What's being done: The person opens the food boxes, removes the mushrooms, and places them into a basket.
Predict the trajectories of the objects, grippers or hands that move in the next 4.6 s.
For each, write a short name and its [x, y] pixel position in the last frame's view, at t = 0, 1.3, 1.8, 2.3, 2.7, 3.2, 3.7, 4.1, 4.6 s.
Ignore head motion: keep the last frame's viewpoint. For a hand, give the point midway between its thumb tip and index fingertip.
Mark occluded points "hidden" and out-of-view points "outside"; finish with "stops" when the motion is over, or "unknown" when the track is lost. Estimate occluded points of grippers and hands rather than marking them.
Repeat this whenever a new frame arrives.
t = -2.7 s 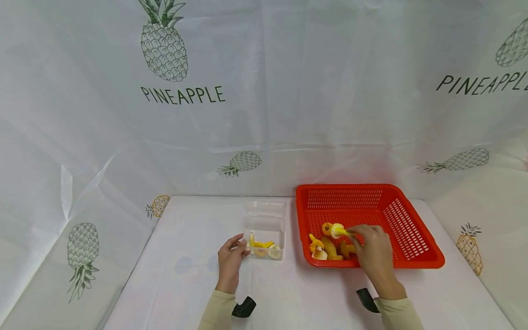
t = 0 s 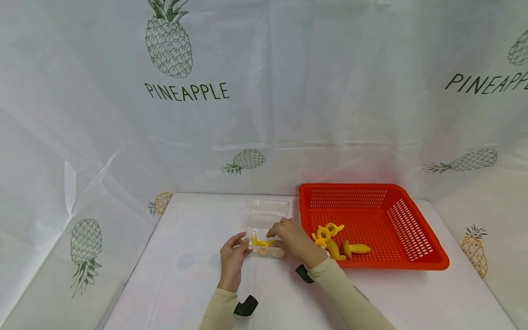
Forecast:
yellow oyster mushroom: [264, 243] [260, 242] [261, 242] [270, 236] [292, 228] [330, 227] [345, 234] [350, 239] [351, 243]
right hand: [271, 246] [259, 247] [261, 244] [270, 237] [296, 234] [333, 235] [351, 241] [356, 245] [357, 248]

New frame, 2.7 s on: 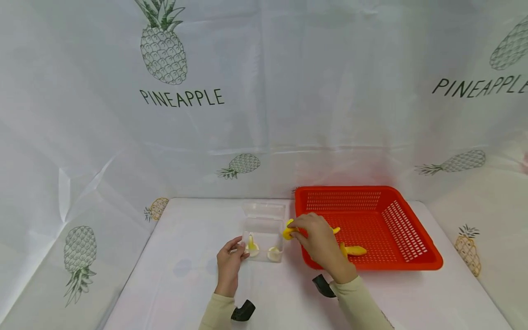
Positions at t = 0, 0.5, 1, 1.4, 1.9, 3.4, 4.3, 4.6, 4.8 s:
yellow oyster mushroom: [288, 231] [325, 229] [340, 235] [346, 241] [347, 245] [340, 252] stops
right hand: [292, 236] [328, 237] [346, 243] [351, 247] [353, 249] [290, 243] [275, 251] stops

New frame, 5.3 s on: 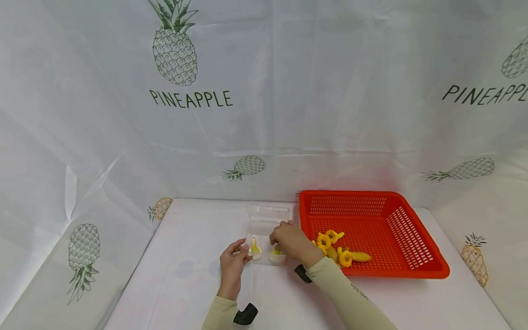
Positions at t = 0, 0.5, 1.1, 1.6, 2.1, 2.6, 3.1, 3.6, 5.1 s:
yellow and white oyster mushroom: [277, 255] [276, 253] [275, 251] [277, 244] [304, 236] [334, 236] [348, 240] [351, 243] [356, 244]
right hand: [274, 252] [275, 248] [274, 249] [281, 242] [314, 236] [346, 237] [361, 240] [365, 242] [301, 243]

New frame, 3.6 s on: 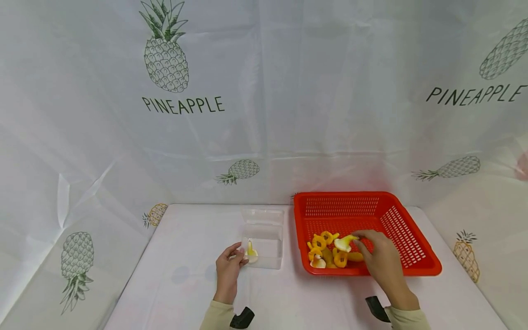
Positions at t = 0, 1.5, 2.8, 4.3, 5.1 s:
yellow and white oyster mushroom: [252, 252] [252, 252] [250, 252] [290, 236] [342, 241]
right hand: [359, 242] [296, 245] [251, 252] [300, 235] [355, 242]

